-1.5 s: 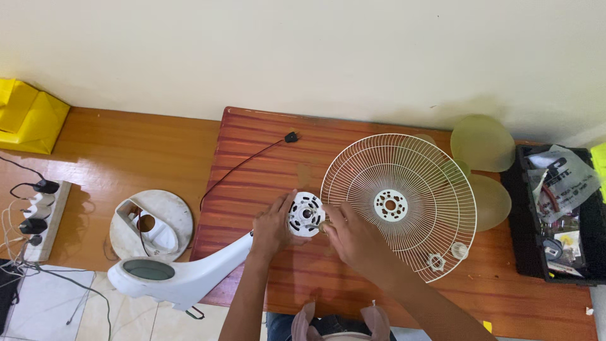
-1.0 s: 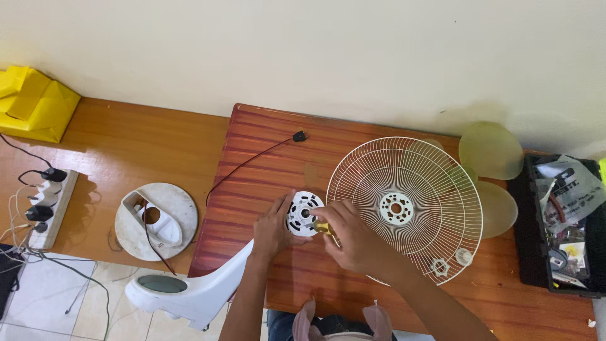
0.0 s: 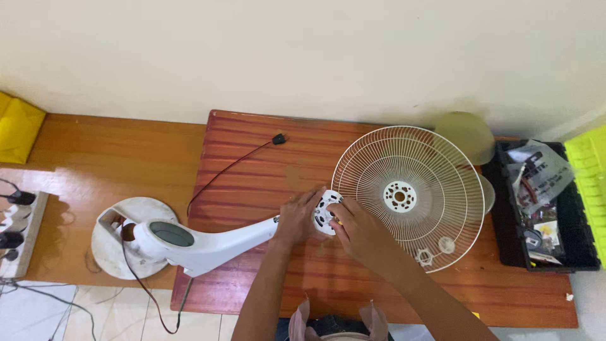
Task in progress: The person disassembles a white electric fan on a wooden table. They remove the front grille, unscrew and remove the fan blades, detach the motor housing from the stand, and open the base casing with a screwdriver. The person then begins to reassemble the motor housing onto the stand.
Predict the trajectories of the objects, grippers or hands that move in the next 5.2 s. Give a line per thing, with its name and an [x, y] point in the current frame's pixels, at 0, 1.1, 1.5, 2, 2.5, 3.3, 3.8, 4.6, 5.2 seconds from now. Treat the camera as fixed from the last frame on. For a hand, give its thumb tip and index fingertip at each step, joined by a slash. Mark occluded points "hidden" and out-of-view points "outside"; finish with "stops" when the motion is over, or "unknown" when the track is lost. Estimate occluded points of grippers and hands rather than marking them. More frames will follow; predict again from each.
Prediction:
white fan stand with motor housing: [237, 241] [249, 244] stops
yellow-handled screwdriver: [334, 219] [334, 208] [336, 207] [337, 204] [333, 205] [322, 204] stops
left hand: [326, 241]/[322, 187] [330, 230]/[310, 183] [334, 234]/[314, 182] [333, 235]/[315, 182] [329, 234]/[315, 188] [314, 225]/[305, 190] [326, 222]/[321, 194] [328, 218]/[323, 190] [325, 219]/[318, 186]
right hand: [329, 224]/[332, 209] [324, 219]/[321, 192] [335, 218]/[328, 194] [331, 211]/[329, 186] [330, 217]/[324, 193] [320, 216]/[311, 190] [312, 219]/[310, 192] [319, 210]/[311, 194] [319, 213]/[314, 195]

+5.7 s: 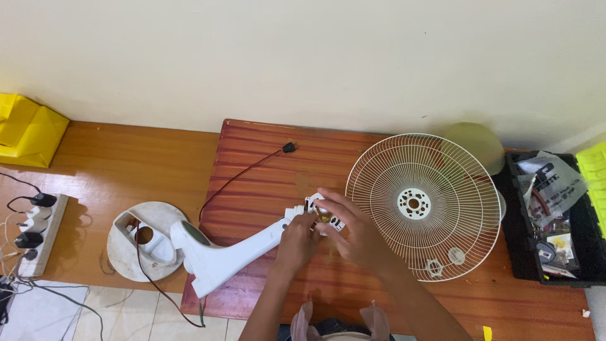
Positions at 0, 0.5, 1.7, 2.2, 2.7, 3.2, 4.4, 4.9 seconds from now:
yellow-handled screwdriver: [324, 216] [334, 213] [346, 199] [344, 199] [342, 199] [345, 197] [343, 195] [349, 196]
left hand: [320, 228]/[318, 216] [325, 228]/[325, 225] [313, 263]/[313, 260] [322, 248]/[318, 249] [340, 214]/[345, 191] [347, 211]/[343, 184] stops
right hand: [319, 228]/[315, 202] [330, 223]/[330, 200] [341, 209]/[344, 187] [338, 209]/[342, 187] [341, 207]/[336, 190] [339, 211]/[341, 186] [337, 209]/[340, 182] [341, 204]/[342, 186]

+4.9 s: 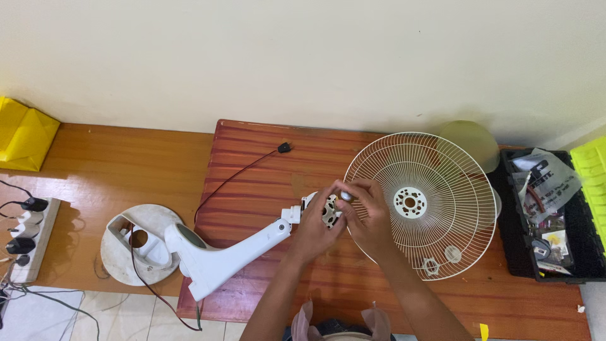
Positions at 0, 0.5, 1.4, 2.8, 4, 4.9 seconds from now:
yellow-handled screwdriver: [345, 197] [342, 195] [339, 196] [336, 194] [359, 201] [361, 203]
left hand: [345, 215]/[337, 184] [345, 213]/[338, 184] [335, 211]/[330, 184] [335, 211]/[332, 188] [330, 210]/[325, 210] [329, 216]/[325, 212]
right hand: [337, 205]/[337, 186] [341, 204]/[342, 181] [332, 212]/[336, 187] [329, 207]/[332, 181] [347, 210]/[352, 186] [349, 212]/[354, 188]

